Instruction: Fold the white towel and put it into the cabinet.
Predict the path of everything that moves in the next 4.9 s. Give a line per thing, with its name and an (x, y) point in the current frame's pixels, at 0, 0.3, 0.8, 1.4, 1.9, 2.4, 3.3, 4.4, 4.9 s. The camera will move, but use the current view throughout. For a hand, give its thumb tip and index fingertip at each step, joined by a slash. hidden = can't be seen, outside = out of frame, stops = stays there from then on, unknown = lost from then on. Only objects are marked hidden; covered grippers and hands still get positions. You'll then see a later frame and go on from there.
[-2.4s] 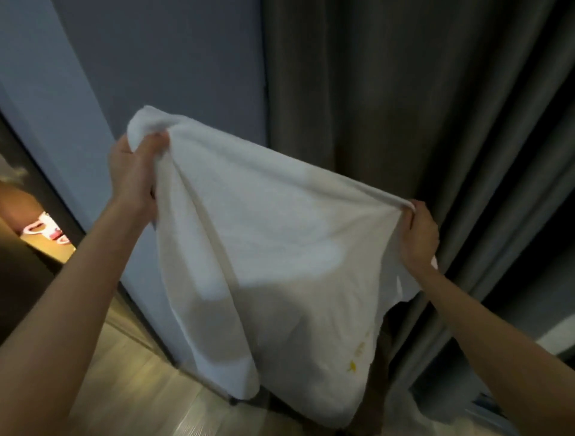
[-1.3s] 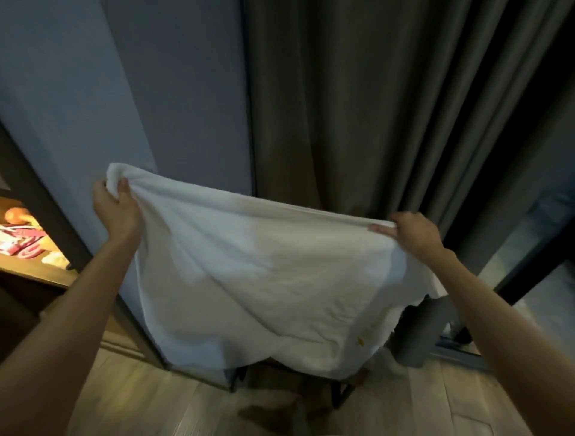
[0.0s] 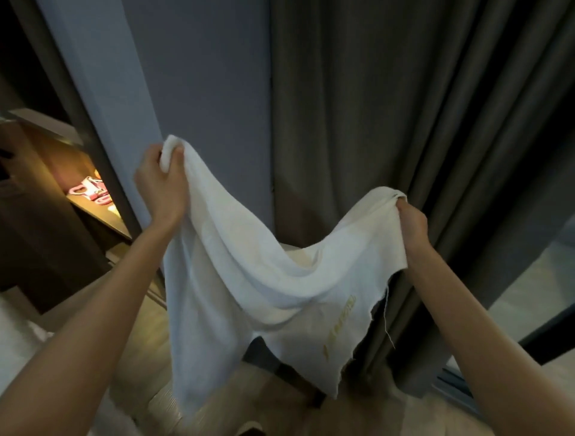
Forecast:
white towel with gold lettering: (279, 292) (287, 292) (305, 245) (304, 249) (303, 257) (305, 240) (305, 251) (309, 248) (296, 237)
left hand: (173, 146)/(175, 148) (213, 154)/(209, 160) (252, 158)/(246, 162) (282, 185)/(280, 188) (310, 208)/(308, 213) (259, 157)/(260, 158) (346, 233)/(343, 230) (343, 214)/(345, 219) (339, 227)/(348, 214)
right hand: (393, 202)/(384, 206) (403, 202)/(396, 208) (419, 223)/(421, 227) (351, 214)/(354, 219) (341, 213)/(336, 211) (388, 208)/(382, 208) (353, 230)/(348, 226) (353, 209)/(360, 206) (345, 204)/(348, 199)

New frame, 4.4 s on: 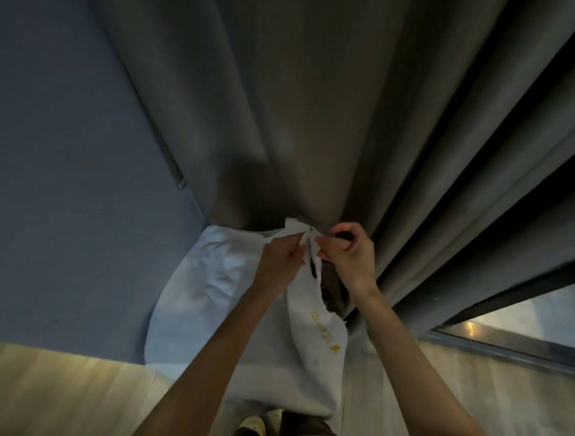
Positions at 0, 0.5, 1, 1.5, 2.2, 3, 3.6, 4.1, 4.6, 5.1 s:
white towel with gold lettering: (261, 328) (234, 318) (247, 330) (247, 330) (257, 339) outside outside outside outside outside
left hand: (301, 242)/(305, 245) (300, 269)/(310, 243) (300, 274)/(311, 261) (312, 255)/(308, 251) (304, 273)/(293, 256) (415, 306)/(407, 276) outside outside outside outside
right hand: (318, 239)/(330, 233) (305, 239)/(309, 230) (309, 252)/(314, 236) (320, 264)/(330, 245) (346, 245)/(336, 231) outside unknown

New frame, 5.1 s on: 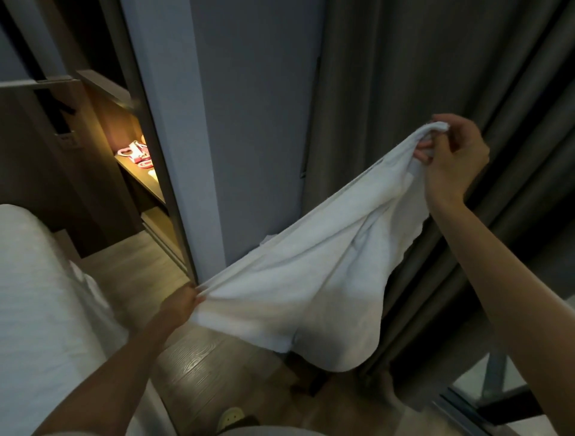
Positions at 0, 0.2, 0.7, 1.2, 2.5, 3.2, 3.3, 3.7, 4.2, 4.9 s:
white towel with gold lettering: (328, 265) (319, 259) (234, 261) (197, 282) (231, 284) (221, 295) (228, 293) (250, 299) (254, 299) (282, 264)
left hand: (204, 294)/(198, 296) (176, 279)/(169, 289) (28, 189)/(29, 184) (46, 211)/(55, 221) (47, 280)/(22, 302) (199, 219)/(198, 226) (211, 222)/(211, 229) (240, 232)/(245, 236) (234, 225)/(252, 232) (288, 286)/(282, 262)
right hand: (441, 133)/(433, 123) (440, 145)/(434, 133) (359, 118)/(355, 110) (288, 182)/(288, 171) (335, 196)/(339, 189) (256, 208)/(264, 203) (248, 212)/(260, 205) (247, 228)/(252, 221) (270, 241)/(265, 227) (310, 189)/(303, 182)

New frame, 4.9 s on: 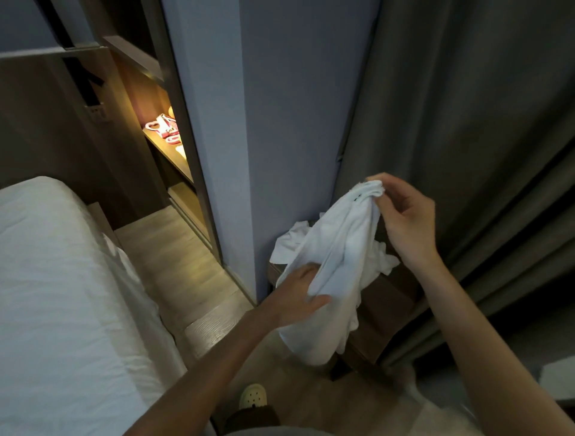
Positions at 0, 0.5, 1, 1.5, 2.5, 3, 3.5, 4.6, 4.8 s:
white towel with gold lettering: (331, 274) (326, 266) (313, 253) (374, 299) (362, 205) (369, 206) (347, 247) (327, 275) (318, 285)
left hand: (331, 293)/(324, 265) (269, 252)/(282, 238) (258, 187)/(246, 145) (303, 165)/(284, 152) (355, 127)/(346, 124) (373, 138)/(367, 140) (341, 191)/(343, 190) (291, 280)/(286, 269) (287, 279)/(285, 274)
right hand: (373, 192)/(365, 182) (422, 196)/(419, 183) (432, 189)/(427, 174) (547, 213)/(550, 192) (480, 182)/(484, 176) (460, 186)/(464, 185) (415, 234)/(415, 227) (334, 328)/(345, 329) (341, 325)/(347, 324)

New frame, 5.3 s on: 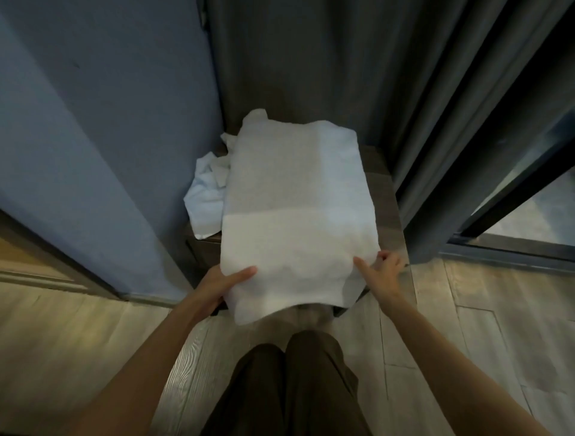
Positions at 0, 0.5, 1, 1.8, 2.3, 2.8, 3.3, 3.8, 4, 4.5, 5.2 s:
white towel with gold lettering: (298, 216) (296, 230) (294, 213) (298, 169) (301, 166) (299, 166) (296, 162) outside outside outside (318, 136)
left hand: (259, 271)/(252, 264) (242, 283)/(234, 276) (208, 238)/(215, 233) (254, 167)/(226, 148) (231, 146)/(222, 144) (259, 175)/(252, 159) (238, 212)/(268, 166) (242, 22)/outside outside (225, 74)/(264, 15) (258, 161)/(248, 151)
right hand: (353, 260)/(374, 254) (350, 284)/(379, 263) (371, 245)/(370, 240) (351, 183)/(370, 181) (383, 169)/(382, 176) (353, 187)/(356, 176) (344, 218)/(332, 178) (390, 7)/outside outside (432, 25)/(400, 4) (392, 174)/(380, 161)

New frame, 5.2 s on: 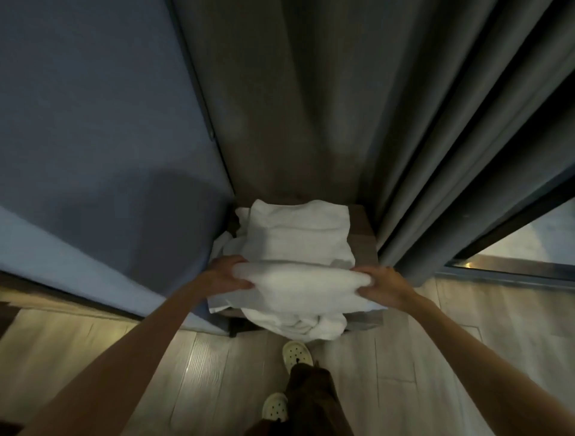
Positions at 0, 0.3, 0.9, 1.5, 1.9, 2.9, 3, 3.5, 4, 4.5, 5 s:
white towel with gold lettering: (301, 265) (304, 256) (302, 255) (301, 268) (296, 269) (292, 233) (296, 228) (302, 222) (295, 214) (277, 217) (225, 309)
left hand: (258, 285)/(251, 265) (261, 251)/(236, 252) (255, 252)/(243, 260) (250, 264)/(232, 268) (266, 295)/(272, 271) (256, 233)/(239, 214) (256, 217)/(238, 206) (256, 209)/(241, 210) (247, 202)/(243, 207) (219, 224)/(219, 223) (129, 339)/(156, 318)
right hand: (357, 290)/(350, 271) (347, 258)/(366, 249) (355, 253)/(360, 259) (350, 270)/(364, 266) (309, 318)/(312, 280) (334, 232)/(343, 215) (336, 213)/(354, 201) (342, 204)/(346, 225) (332, 205)/(344, 211) (333, 193)/(342, 193) (291, 261)/(310, 245)

